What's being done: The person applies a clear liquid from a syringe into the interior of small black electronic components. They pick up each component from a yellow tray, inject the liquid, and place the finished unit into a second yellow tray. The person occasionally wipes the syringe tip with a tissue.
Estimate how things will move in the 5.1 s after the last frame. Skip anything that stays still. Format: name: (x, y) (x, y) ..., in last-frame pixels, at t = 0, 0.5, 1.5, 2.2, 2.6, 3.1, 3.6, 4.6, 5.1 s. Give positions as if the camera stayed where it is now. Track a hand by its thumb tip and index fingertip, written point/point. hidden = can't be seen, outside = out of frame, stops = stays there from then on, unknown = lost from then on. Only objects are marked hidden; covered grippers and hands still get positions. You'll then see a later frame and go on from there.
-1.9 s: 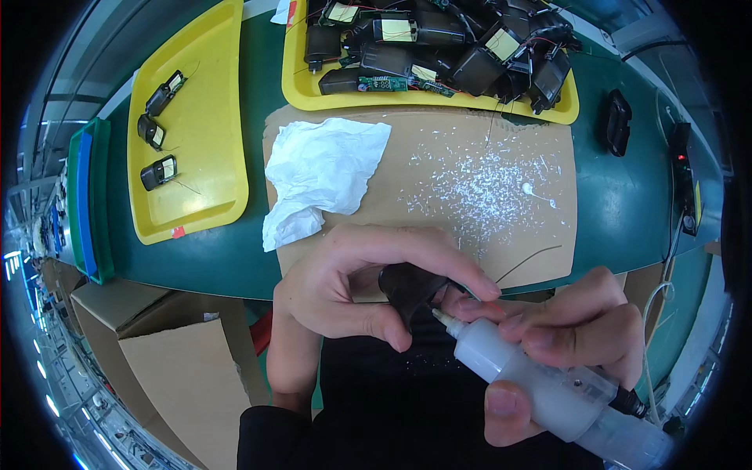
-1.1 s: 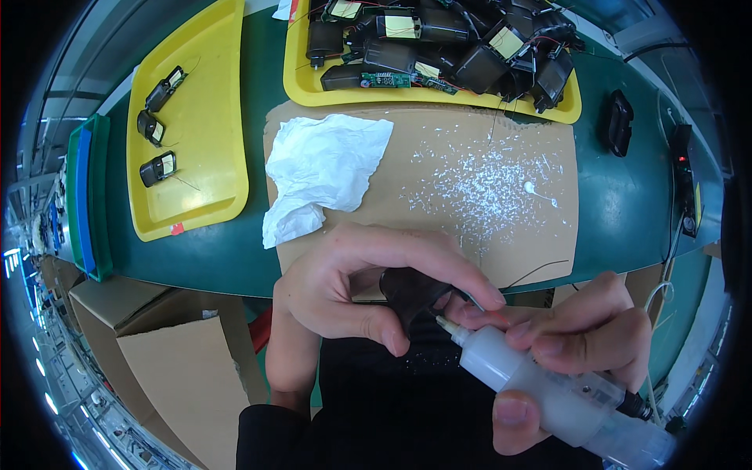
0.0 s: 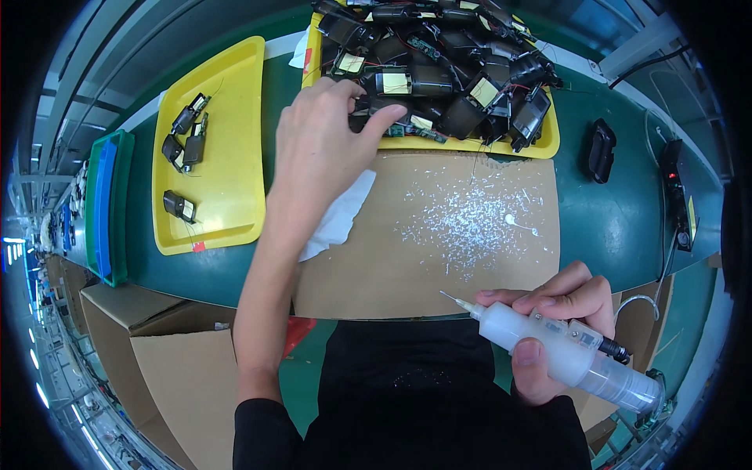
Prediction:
translucent dispensing syringe: (562, 354) (561, 348) (542, 366) (531, 364) (526, 368) stops
black wired electronic component: (388, 114) (313, 107) (412, 278) (406, 292) (407, 292) (406, 296) (403, 297) (400, 304) (402, 304)
left hand: (385, 114)/(357, 92) (296, 101)/(295, 61) (380, 310)/(443, 252) (381, 331)/(449, 272) (389, 328)/(448, 277) (386, 335)/(453, 276) (389, 339)/(447, 282) (381, 344)/(444, 295) (383, 344)/(444, 296)
right hand: (513, 341)/(549, 305) (508, 334)/(543, 299) (487, 359)/(544, 306) (477, 366)/(530, 307) (469, 371)/(526, 314) (477, 372)/(529, 316) (475, 371)/(526, 316) (476, 381)/(529, 322) (478, 385)/(530, 320)

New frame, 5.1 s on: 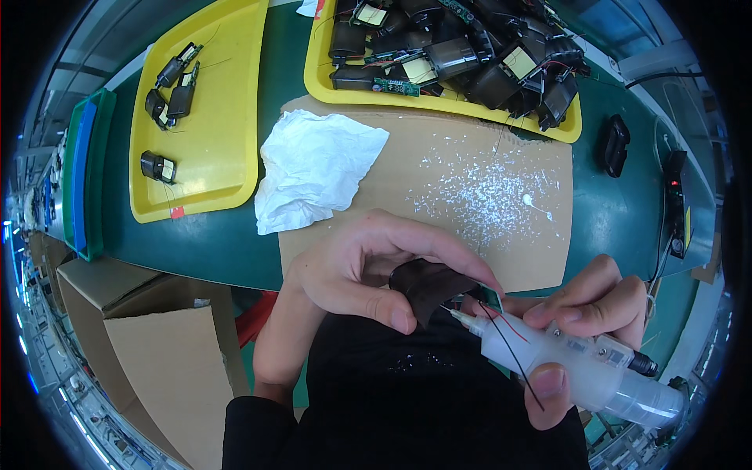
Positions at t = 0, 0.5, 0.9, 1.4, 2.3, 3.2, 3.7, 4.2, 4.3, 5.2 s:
translucent dispensing syringe: (576, 371) (593, 335) (580, 329) (590, 313) (603, 335) (592, 337) (584, 345) (585, 348) (585, 349) (581, 359)
black wired electronic component: (425, 287) (212, 162) (172, 134) stops
black wired electronic component: (445, 60) (445, 60) (445, 60) (298, 27) (450, 250) (455, 263) (443, 268) (441, 271) (440, 272) (439, 279)
left hand: (412, 337)/(475, 278) (247, 183)/(229, 121) (424, 67)/(434, 30) (305, 35)/(319, 0) (437, 240)/(496, 219) (453, 283)/(505, 236) (438, 297)/(495, 243) (438, 300)/(493, 245) (439, 298)/(492, 245) (428, 314)/(494, 259)
right hand: (524, 385)/(579, 313) (562, 346)/(594, 283) (519, 326)/(557, 282) (539, 311)/(570, 261) (548, 336)/(607, 280) (555, 329)/(592, 272) (540, 334)/(582, 288) (543, 330)/(583, 292) (545, 332)/(586, 292) (545, 353)/(569, 306)

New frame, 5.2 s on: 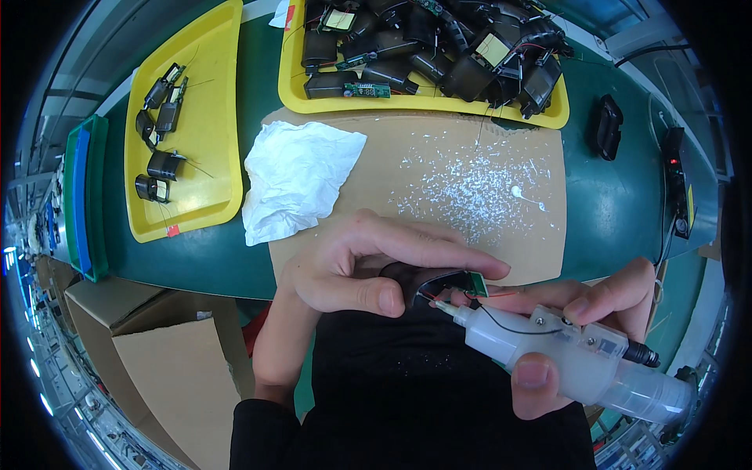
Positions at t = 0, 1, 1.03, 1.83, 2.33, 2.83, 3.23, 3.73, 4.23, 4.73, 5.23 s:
translucent dispensing syringe: (571, 361) (591, 327) (590, 326) (594, 324) (597, 341) (583, 342) (580, 346) (578, 354) (578, 361) (578, 367) (581, 369)
black wired electronic component: (416, 283) (190, 149) (176, 165) stops
black wired electronic component: (333, 86) (333, 86) (333, 86) (323, 137) (438, 242) (428, 267) (420, 273) (422, 279) (420, 284) (418, 290) (417, 293)
left hand: (392, 322)/(476, 258) (199, 143)/(188, 84) (209, 127)/(204, 70) (267, 103)/(345, 63) (414, 275)/(467, 209) (414, 315)/(473, 233) (421, 328)/(475, 240) (420, 339)/(473, 250) (415, 344)/(471, 256) (410, 352)/(472, 266) (409, 358)/(470, 275)
right hand: (531, 355)/(556, 304) (551, 326)/(594, 275) (552, 324)/(593, 274) (561, 312)/(595, 267) (531, 337)/(601, 278) (514, 341)/(588, 283) (531, 337)/(577, 286) (524, 348)/(573, 303) (524, 355)/(556, 313) (534, 372)/(561, 321) (531, 365)/(579, 310)

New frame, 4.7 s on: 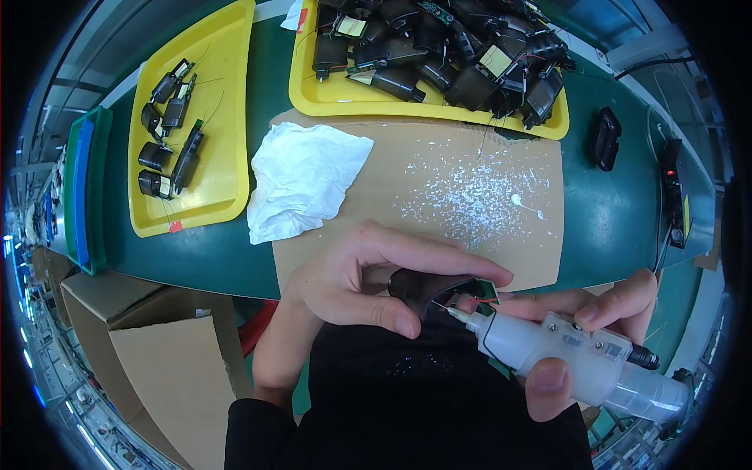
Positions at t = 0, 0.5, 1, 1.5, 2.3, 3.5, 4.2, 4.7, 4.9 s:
translucent dispensing syringe: (576, 365) (579, 367) (579, 372) (578, 345) (574, 316) (585, 342) (575, 352) stops
black wired electronic component: (423, 290) (422, 293) (423, 297) (208, 188) (185, 127) stops
black wired electronic component: (330, 53) (330, 53) (330, 53) (330, 53) (300, 54) (445, 251) (436, 263) (435, 267) (433, 268)
left hand: (417, 348)/(474, 269) (415, 355)/(472, 277) (414, 360)/(482, 281) (243, 202)/(225, 128) (331, 66)/(313, 11) (431, 263)/(477, 221) (433, 286)/(474, 231) (428, 293)/(475, 239) (427, 297)/(474, 242)
right hand: (533, 370)/(559, 321) (531, 363)/(576, 310) (526, 372)/(564, 325) (509, 365)/(579, 296) (513, 313)/(559, 270) (513, 331)/(582, 284) (504, 340)/(574, 292) (509, 345)/(560, 301) (510, 348)/(556, 306)

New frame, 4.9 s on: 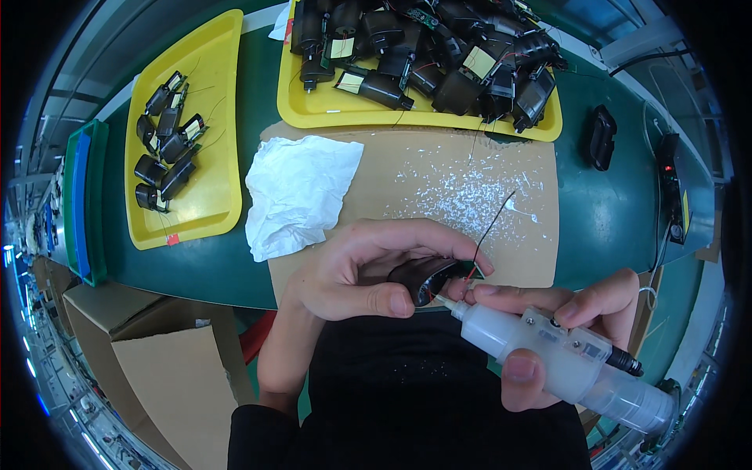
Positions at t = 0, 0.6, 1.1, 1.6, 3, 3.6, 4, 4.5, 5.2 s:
translucent dispensing syringe: (560, 365) (564, 373) (564, 376) (565, 375) (591, 344) (594, 346) (573, 361) (572, 364) (563, 369)
black wired electronic component: (421, 280) (418, 284) (417, 287) (419, 289) (180, 199) stops
black wired electronic component: (305, 28) (305, 28) (305, 28) (305, 28) (277, 40) (427, 219) (426, 271) (432, 281) (423, 289)
left hand: (412, 310)/(462, 252) (406, 321)/(462, 261) (405, 329)/(467, 269) (404, 336)/(466, 279) (290, 47)/(276, 31) (395, 182)/(457, 157) (395, 265)/(465, 247) (403, 288)/(462, 255) (413, 317)/(465, 275)
right hand: (499, 358)/(545, 317) (507, 369)/(529, 333) (517, 375)/(518, 343) (526, 371)/(510, 334) (554, 329)/(586, 290) (575, 339)/(599, 283) (513, 357)/(591, 299) (502, 364)/(586, 300) (490, 371)/(575, 307)

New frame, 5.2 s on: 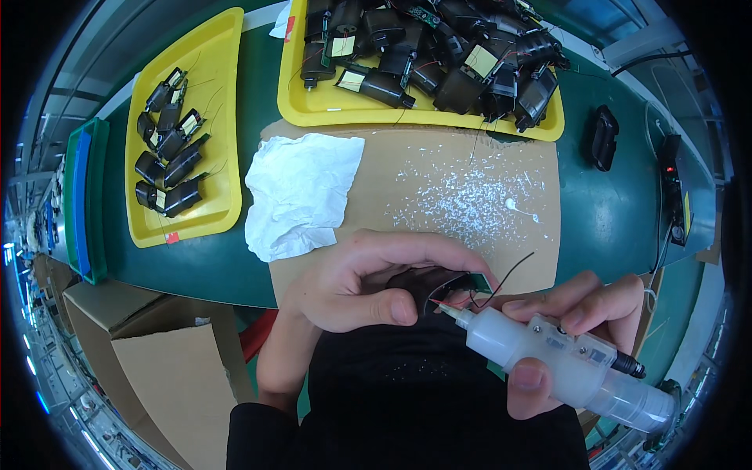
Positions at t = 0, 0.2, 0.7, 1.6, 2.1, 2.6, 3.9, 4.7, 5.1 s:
translucent dispensing syringe: (564, 371) (562, 375) (566, 377) (564, 378) (564, 382) (565, 383) (567, 307) (553, 285) (550, 288)
black wired electronic component: (423, 289) (419, 291) (418, 294) (415, 296) (413, 298) (413, 300) (277, 212) (191, 170) (166, 158)
left hand: (413, 318)/(466, 276) (406, 323)/(466, 275) (403, 329)/(469, 278) (398, 334)/(468, 281) (395, 333)/(466, 284) (394, 341)/(469, 287) (213, 198)/(255, 131) (232, 89)/(223, 56) (341, 70)/(318, 31)
right hand: (491, 373)/(577, 309) (491, 375)/(576, 313) (501, 383)/(586, 316) (499, 385)/(582, 320) (498, 389)/(582, 325) (498, 390)/(581, 327) (519, 270)/(554, 252) (504, 249)/(528, 239) (501, 252)/(525, 241)

